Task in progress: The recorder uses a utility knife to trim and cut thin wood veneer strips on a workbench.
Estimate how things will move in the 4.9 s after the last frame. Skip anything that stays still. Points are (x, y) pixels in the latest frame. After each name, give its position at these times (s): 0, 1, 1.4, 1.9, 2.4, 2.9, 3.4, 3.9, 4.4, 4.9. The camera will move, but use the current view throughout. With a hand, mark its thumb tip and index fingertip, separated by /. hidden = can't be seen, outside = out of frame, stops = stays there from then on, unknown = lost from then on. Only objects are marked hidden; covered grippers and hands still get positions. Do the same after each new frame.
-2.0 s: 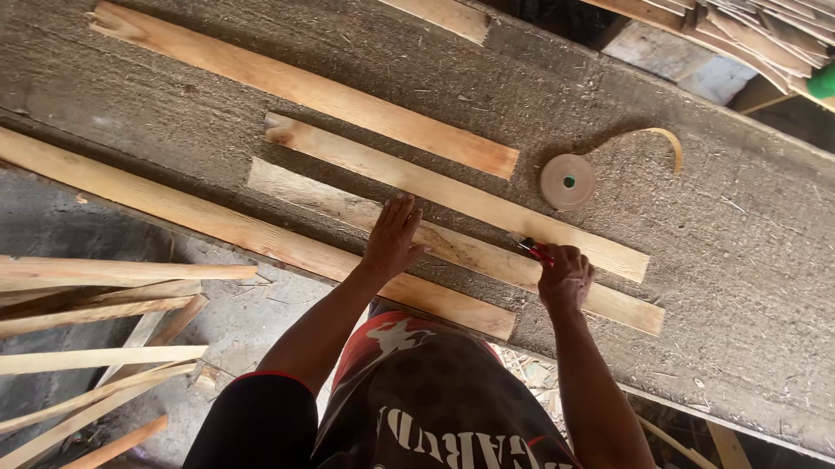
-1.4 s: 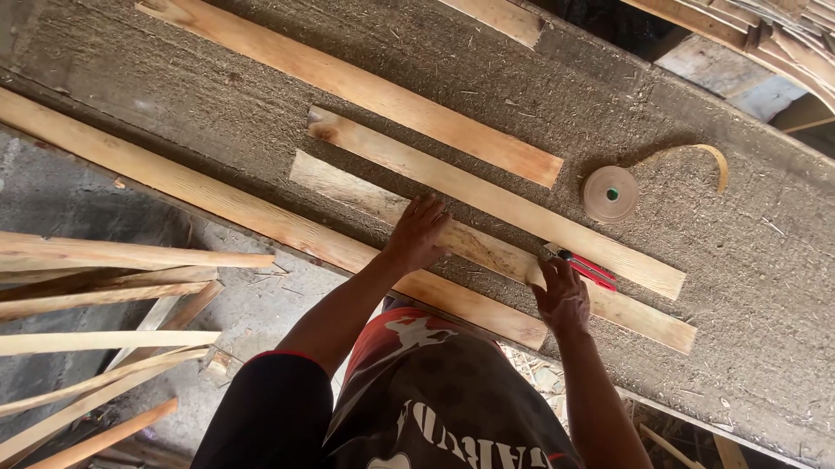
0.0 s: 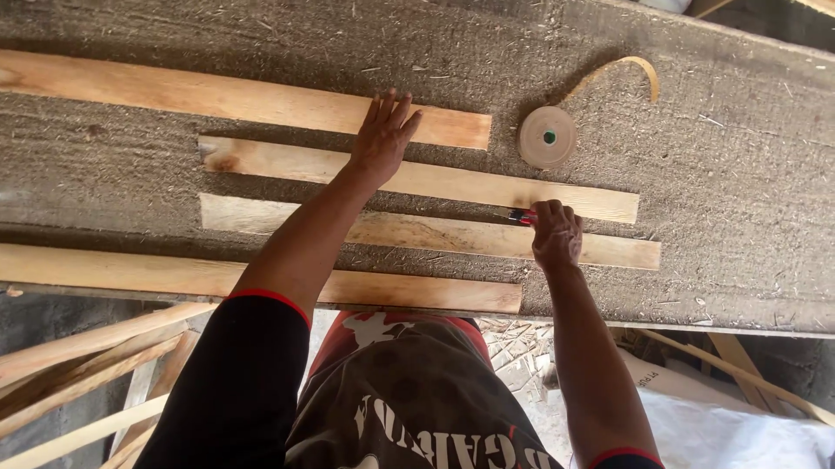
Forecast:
red utility knife: (527, 216) (520, 219) (515, 223) (517, 183) (493, 134) (488, 138) (495, 169) (511, 262) (505, 256) (500, 250)
long orange-toned veneer strip: (235, 100) (222, 99) (252, 89) (227, 95) (239, 107) stops
left hand: (399, 135)/(419, 108) (451, 136)/(451, 127) (445, 123)/(454, 118) (450, 135)/(455, 124) (437, 141)/(465, 127) (443, 142)/(462, 125) (441, 133)/(465, 124) (373, 219)/(368, 206) (380, 267)/(371, 239) (368, 179)/(370, 167)
right hand: (535, 218)/(534, 210) (523, 224)/(529, 211) (524, 224)/(525, 216) (513, 189)/(518, 178) (495, 143)/(493, 128) (489, 145)/(485, 135) (493, 182)/(493, 167) (503, 280)/(519, 241) (502, 262)/(508, 240) (491, 270)/(506, 238)

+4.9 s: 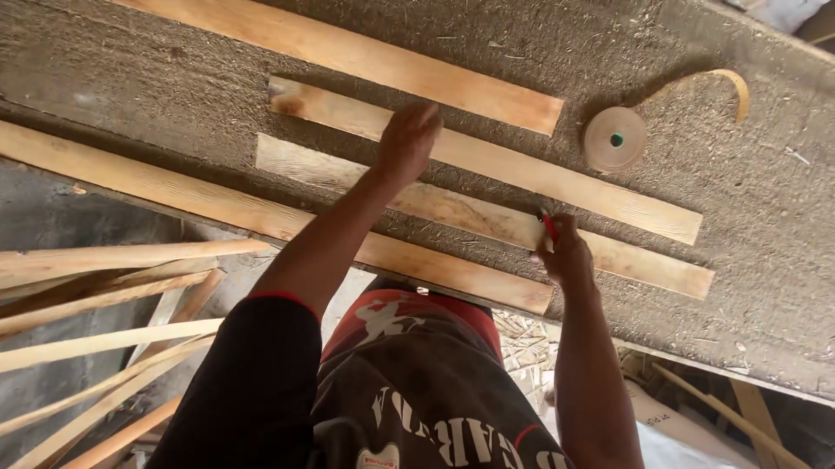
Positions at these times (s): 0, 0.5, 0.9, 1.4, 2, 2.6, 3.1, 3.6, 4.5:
red utility knife: (549, 227) (558, 221) (549, 213) (546, 209) (561, 201) (395, 40) outside outside outside
long orange-toned veneer strip: (320, 44) (314, 46) (302, 54) (268, 77) (232, 173) (229, 158) (235, 158) (236, 171) (220, 179)
left hand: (430, 134)/(435, 122) (429, 78)/(442, 56) (417, 80)/(426, 79) (366, 44)/(371, 42) (274, 109)/(226, 63) (246, 79)/(196, 37) (247, 80)/(200, 47) (254, 91)/(212, 57) (201, 211)/(150, 203)
right hand: (533, 248)/(555, 219) (534, 247)/(561, 215) (526, 238)/(553, 207) (528, 231)/(552, 203) (540, 224)/(566, 186) (407, 37)/(394, 26) outside outside outside

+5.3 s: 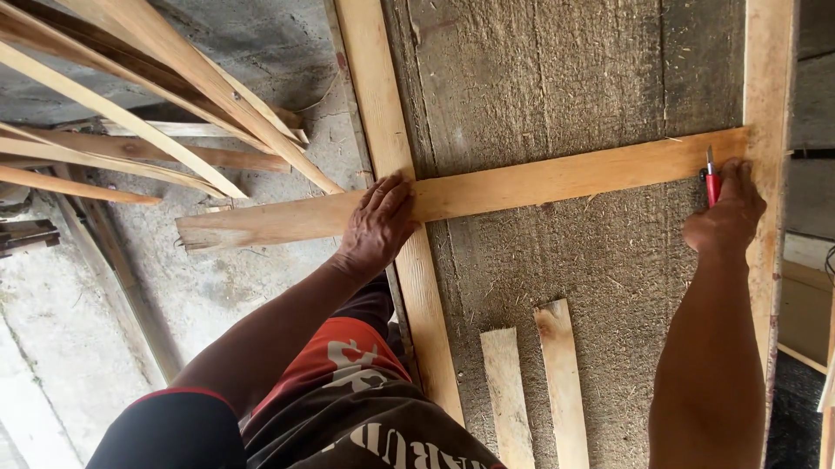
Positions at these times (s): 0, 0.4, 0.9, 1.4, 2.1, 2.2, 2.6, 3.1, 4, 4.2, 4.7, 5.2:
red utility knife: (712, 185) (711, 177) (714, 181) (482, 218) (431, 226) (433, 226) (433, 224) (430, 207) (434, 228) (437, 235) (438, 245) (441, 256)
long orange-toned veneer strip: (459, 194) (466, 196) (457, 203) (446, 208) (445, 200) (445, 199) (443, 199) (440, 194) (432, 197) (434, 198) (432, 196) (426, 198)
right hand: (702, 211)/(740, 159) (703, 206)/(740, 151) (699, 208)/(730, 155) (484, 231)/(484, 208) (437, 241)/(434, 212) (437, 241)/(436, 211) (438, 239)/(437, 210) (443, 231)/(439, 197) (442, 245)/(437, 215) (447, 250)/(440, 223) (443, 259)/(438, 229) (445, 266)/(440, 237)

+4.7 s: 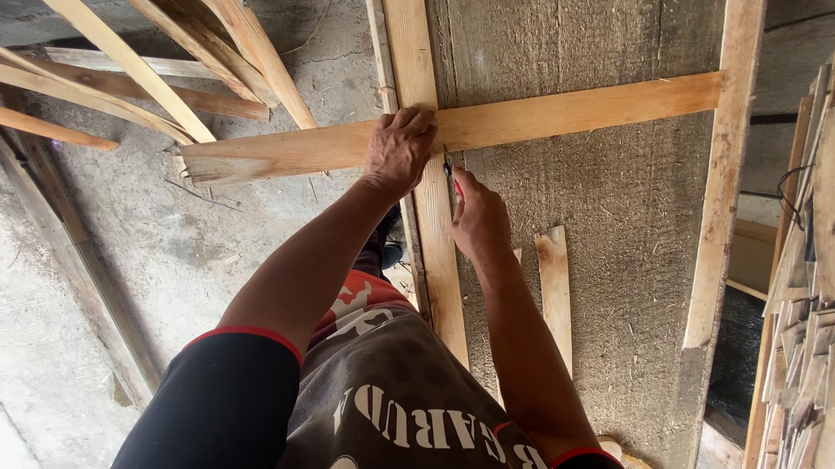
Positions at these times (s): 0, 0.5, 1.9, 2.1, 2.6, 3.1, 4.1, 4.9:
red utility knife: (455, 182) (456, 195) (445, 142) (445, 141) (449, 148) (446, 165) (438, 183) (442, 150)
long orange-toned veneer strip: (454, 129) (446, 131) (441, 125) (443, 124) (439, 122) (434, 123) (431, 118) (442, 130)
left hand: (433, 152)/(432, 119) (426, 148)/(428, 116) (422, 148)/(423, 117) (423, 151)/(423, 113) (423, 149)/(422, 111) (418, 151)/(419, 115) (409, 143)/(413, 115) (421, 152)/(423, 127)
right hand: (459, 197)/(457, 165) (459, 205)/(457, 174) (456, 160)/(451, 126) (458, 158)/(450, 125) (458, 174)/(451, 137) (450, 183)/(444, 153) (448, 196)/(444, 167) (449, 167)/(446, 133)

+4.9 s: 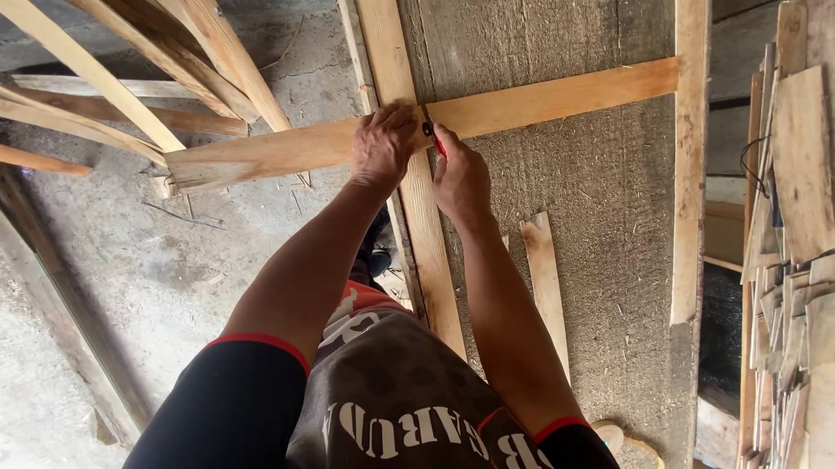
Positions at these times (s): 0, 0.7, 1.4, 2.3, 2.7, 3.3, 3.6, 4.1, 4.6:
red utility knife: (434, 139) (434, 123) (441, 155) (433, 130) (432, 130) (426, 124) (434, 152) (447, 167) (432, 131)
long orange-toned veneer strip: (434, 121) (431, 115) stops
left hand: (415, 144)/(416, 119) (409, 136)/(416, 104) (409, 124)/(415, 95) (413, 124)/(417, 104) (411, 126)/(416, 101) stops
right hand: (443, 156)/(438, 123) (443, 135)/(436, 107) (452, 169)/(445, 141) (445, 143)/(442, 109) (442, 142)/(439, 111) (441, 138)/(432, 108) (446, 170)/(437, 144) (452, 179)/(447, 149) (441, 143)/(437, 109)

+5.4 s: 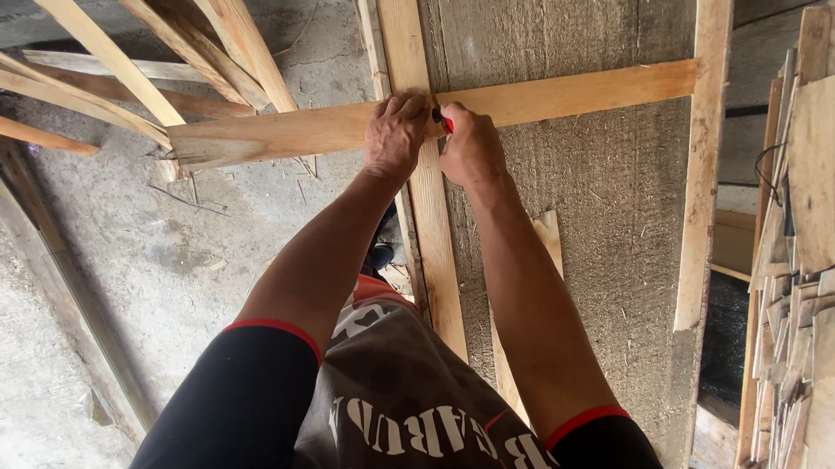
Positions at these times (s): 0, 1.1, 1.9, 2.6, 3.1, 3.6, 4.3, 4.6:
red utility knife: (445, 122) (453, 172) (506, 246) (541, 312) (549, 282) stops
long orange-toned veneer strip: (440, 112) (446, 113) (470, 120) (673, 134) stops
short veneer offcut: hidden hidden hidden (438, 224) (460, 215) (507, 291) (695, 420) (778, 434)
left hand: (423, 126)/(429, 97) (422, 124)/(429, 98) (435, 148)/(442, 104) (516, 305)/(534, 309) (499, 330)/(542, 334) (504, 337)/(563, 327) (630, 413)/(706, 391) (540, 284)/(570, 249)
right hand: (450, 138)/(447, 107) (457, 186)/(455, 155) (505, 266)/(525, 246) (536, 320)/(563, 316) (506, 315)/(499, 301) (540, 371)/(544, 360) (639, 373)/(638, 366) (770, 414)/(765, 408)

